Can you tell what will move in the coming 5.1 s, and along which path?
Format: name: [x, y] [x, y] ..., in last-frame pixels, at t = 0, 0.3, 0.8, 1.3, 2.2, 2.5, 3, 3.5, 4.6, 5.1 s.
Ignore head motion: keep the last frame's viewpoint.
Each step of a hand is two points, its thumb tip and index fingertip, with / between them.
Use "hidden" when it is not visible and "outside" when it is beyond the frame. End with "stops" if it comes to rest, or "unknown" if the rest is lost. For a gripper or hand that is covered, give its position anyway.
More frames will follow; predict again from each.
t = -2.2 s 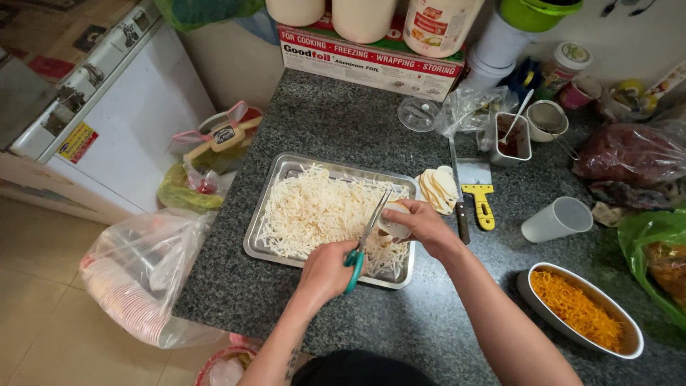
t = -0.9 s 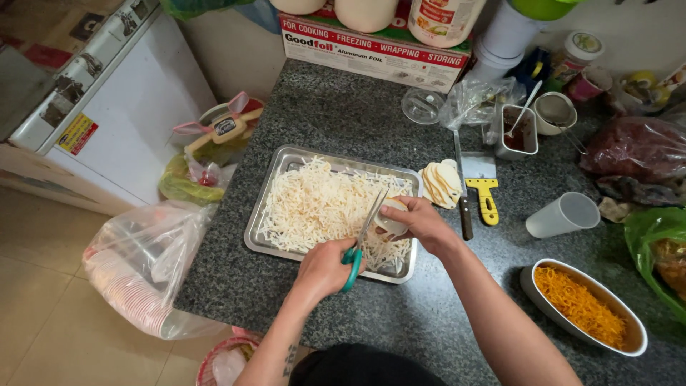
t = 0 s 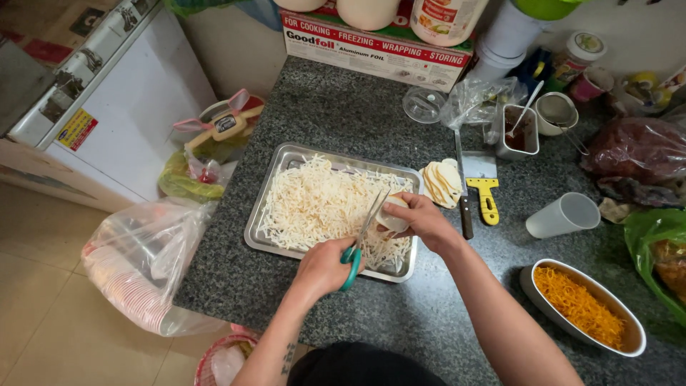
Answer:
left hand: [366, 262]/[359, 255] [367, 264]/[359, 262] [364, 263]/[357, 262] [366, 266]/[360, 261] [366, 260]/[354, 241] [367, 266]/[358, 256] [364, 262]/[357, 259] [364, 264]/[352, 241] [365, 264]/[360, 258] [365, 263]/[357, 257]

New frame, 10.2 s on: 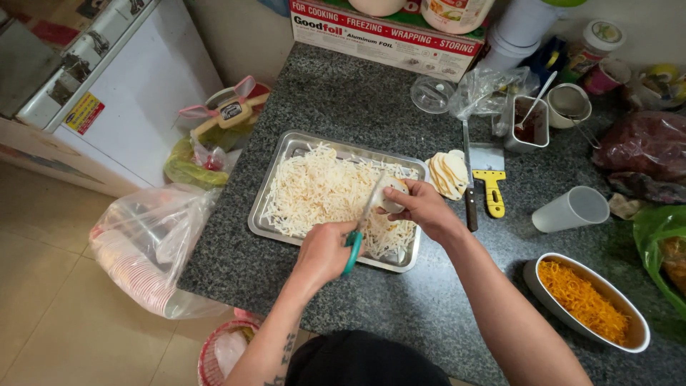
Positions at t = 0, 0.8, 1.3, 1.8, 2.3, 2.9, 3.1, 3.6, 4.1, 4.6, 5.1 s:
left hand: [366, 250]/[360, 247] [366, 252]/[357, 253] [368, 251]/[364, 246] [368, 253]/[360, 238] [365, 251]/[360, 249] [365, 247]/[356, 239] [368, 252]/[360, 240] [365, 251]/[358, 249] [368, 252]/[358, 250] [367, 250]/[358, 231] [366, 252]/[359, 250]

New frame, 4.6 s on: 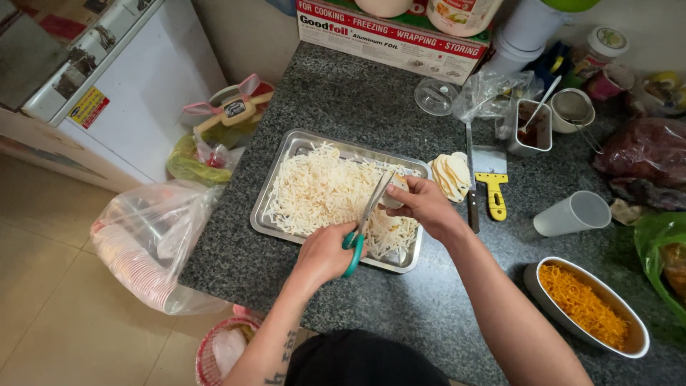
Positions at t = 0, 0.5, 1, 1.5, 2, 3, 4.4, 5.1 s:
teal-handled scissors: [360, 227] [360, 229] [358, 223] [359, 228] [361, 228] [360, 227] [364, 230] [332, 230]
small stack of white slices: [394, 193] [394, 194] [393, 192] [393, 192] [394, 193] [393, 193] [395, 198] [413, 215]
left hand: [369, 250]/[361, 231] [369, 252]/[361, 250] [368, 245]/[362, 245] [369, 249]/[359, 248] [367, 250]/[364, 237] [367, 251]/[361, 241] [369, 254]/[358, 256] [345, 255]/[340, 235]
right hand: [389, 189]/[389, 188] [390, 189]/[389, 189] [391, 188]/[389, 188] [390, 189]/[389, 189] [389, 189]/[389, 189] [388, 189]/[388, 190] [390, 193]/[390, 196] [414, 207]/[413, 211]

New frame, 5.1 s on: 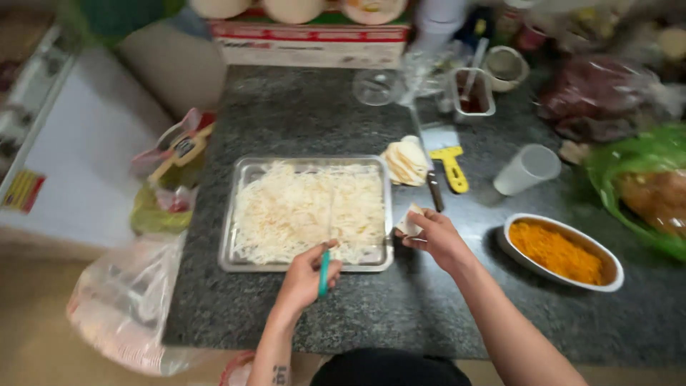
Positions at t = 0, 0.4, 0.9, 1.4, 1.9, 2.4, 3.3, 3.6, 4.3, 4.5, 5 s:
teal-handled scissors: [328, 242] [257, 257] [245, 250] [310, 206] [332, 228] [361, 232] [369, 233] [368, 231] [367, 232] stops
small stack of white slices: [409, 221] [388, 218] [428, 223] [452, 229] [415, 209] [392, 198] [395, 201] [394, 200] stops
oval dish of orange shreds: [561, 253] [461, 223] [502, 248] [620, 290] stops
left hand: [342, 268]/[337, 247] [275, 277]/[271, 257] [261, 267]/[258, 250] [326, 220]/[317, 205] [343, 250]/[329, 232] [366, 254]/[358, 237] [376, 252]/[368, 244] [376, 251]/[366, 252] [373, 253]/[367, 253] [371, 251]/[365, 246] [370, 253]/[366, 241]
right hand: [410, 213]/[409, 216] [390, 216]/[386, 213] [432, 219]/[424, 216] [454, 224]/[456, 225] [415, 204]/[416, 205] [394, 200]/[392, 199] [392, 196]/[391, 202] stops

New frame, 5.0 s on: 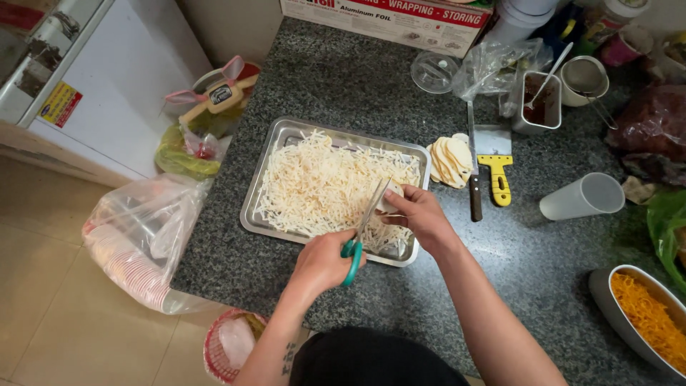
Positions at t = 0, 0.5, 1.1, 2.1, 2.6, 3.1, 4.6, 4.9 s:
left hand: [366, 258]/[362, 243] [366, 255]/[361, 245] [364, 259]/[357, 258] [362, 255]/[358, 250] [362, 254]/[359, 249] [362, 253]/[352, 234] [363, 252]/[355, 233] [365, 254]/[356, 238]

